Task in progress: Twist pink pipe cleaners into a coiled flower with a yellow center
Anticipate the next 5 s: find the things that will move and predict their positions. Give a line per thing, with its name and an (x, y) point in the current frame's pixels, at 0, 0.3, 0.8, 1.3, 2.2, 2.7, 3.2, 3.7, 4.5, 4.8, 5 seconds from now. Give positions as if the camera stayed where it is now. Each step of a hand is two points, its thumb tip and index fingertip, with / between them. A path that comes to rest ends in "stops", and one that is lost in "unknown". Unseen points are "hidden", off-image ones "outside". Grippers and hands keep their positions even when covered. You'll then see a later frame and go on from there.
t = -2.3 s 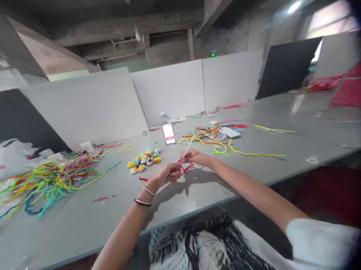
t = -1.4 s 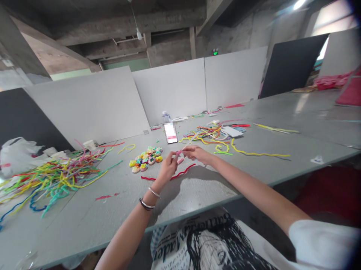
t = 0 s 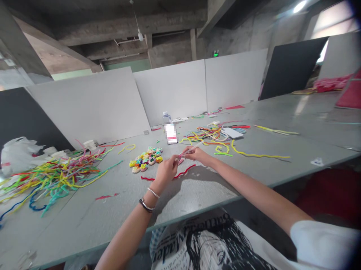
thin white stick: (188, 151) (189, 151) (193, 148) (187, 144) (187, 150) (185, 150) (186, 148) (186, 150) (187, 163) (187, 162) (187, 153)
left hand: (178, 162)/(180, 158) (180, 161)/(181, 159) (181, 161)/(180, 165) (179, 160)/(177, 164) (182, 161)/(180, 157) (177, 160)/(179, 160) (176, 160)/(176, 160) (174, 163)/(176, 160) (178, 161)/(175, 164) (179, 162)/(177, 165) (180, 162)/(178, 165)

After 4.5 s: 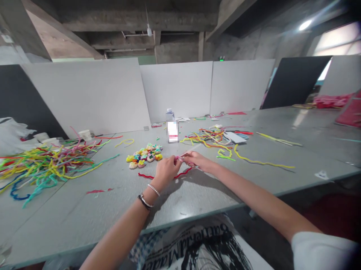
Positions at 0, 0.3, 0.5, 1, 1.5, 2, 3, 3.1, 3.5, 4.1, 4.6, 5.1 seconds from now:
thin white stick: (189, 163) (190, 162) (190, 153) (193, 149) (193, 150) (191, 151) (191, 149) stops
left hand: (180, 160)/(175, 163) (181, 161)/(178, 164) (181, 161)/(179, 164) (181, 160)/(178, 163) (182, 163)/(179, 164) (181, 162)/(180, 156) (180, 159)/(180, 161) (181, 159)/(180, 161) (183, 161)/(181, 160) (183, 160)/(182, 160) (181, 162)/(181, 150) (179, 162)/(181, 151)

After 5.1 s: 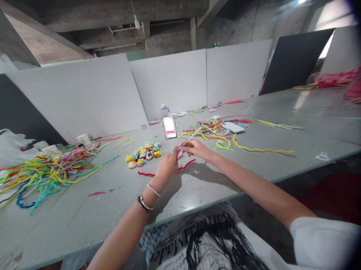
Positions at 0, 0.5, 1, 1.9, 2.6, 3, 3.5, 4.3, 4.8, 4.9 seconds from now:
left hand: (176, 158)/(178, 147) (179, 153)/(180, 149) (179, 153)/(181, 159) (180, 154)/(180, 157) (177, 153)/(181, 154) (178, 154)/(181, 158) (181, 153)/(183, 157) (183, 155)/(183, 159) stops

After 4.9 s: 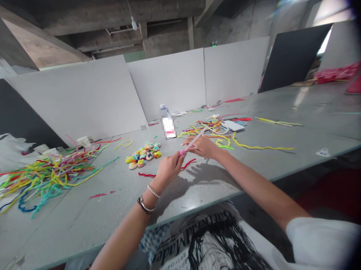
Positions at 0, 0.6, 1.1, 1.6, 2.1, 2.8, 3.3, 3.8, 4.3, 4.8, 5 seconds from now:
pink pipe cleaner: (183, 151) (181, 151) (198, 164) (197, 167) (181, 154) (176, 151) (172, 144) (185, 164) (183, 159) (174, 148) (175, 147)
thin white stick: (195, 140) (193, 140) (220, 161) (214, 172) (186, 148) (178, 142) (176, 128) (203, 161) (189, 149) (179, 141) (180, 139)
left hand: (184, 156)/(182, 160) (182, 155)/(179, 160) (195, 170)/(189, 173) (195, 175)/(188, 178) (182, 158)/(176, 164) (174, 151)/(169, 160) (168, 143)/(168, 157) (184, 168)/(172, 175) (186, 166)/(174, 175) (173, 149)/(169, 162) (173, 146)/(170, 159)
right hand: (186, 150)/(182, 147) (185, 149)/(183, 150) (186, 153)/(185, 156) (188, 148)/(188, 150) (189, 148)/(188, 148) (187, 153)/(185, 156) (185, 153)/(182, 157) (186, 157)/(181, 159) (187, 153)/(185, 155) stops

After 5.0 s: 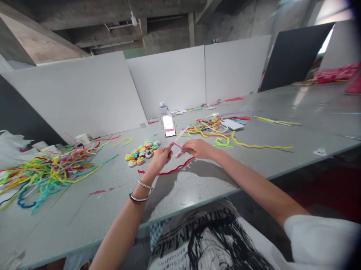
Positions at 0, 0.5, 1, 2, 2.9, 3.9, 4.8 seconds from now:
pink pipe cleaner: (174, 145) (185, 160) (188, 171) (177, 147) (184, 169) (176, 151) (174, 145)
thin white stick: (180, 137) (199, 154) (201, 174) (185, 139) (197, 169) (185, 144) hidden
left hand: (173, 144)/(169, 157) (185, 163)/(173, 169) (191, 176)/(175, 180) (176, 148)/(171, 159) (185, 173)/(170, 177) (176, 153)/(171, 160) (172, 146)/(169, 158)
right hand: (185, 150)/(182, 153) (183, 152)/(180, 156) (187, 165)/(187, 166) (183, 153)/(180, 155) (183, 163)/(184, 167) (184, 148)/(183, 149) (185, 149)/(183, 150)

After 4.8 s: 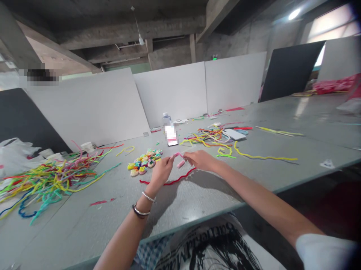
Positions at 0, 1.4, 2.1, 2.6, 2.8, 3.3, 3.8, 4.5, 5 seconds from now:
left hand: (175, 156)/(172, 168) (175, 154)/(171, 166) (175, 154)/(174, 159) (179, 159)/(175, 155) (177, 157)/(176, 155) (174, 158)/(177, 158) (174, 155)/(177, 162) (177, 159)/(175, 158) (176, 161)/(175, 162)

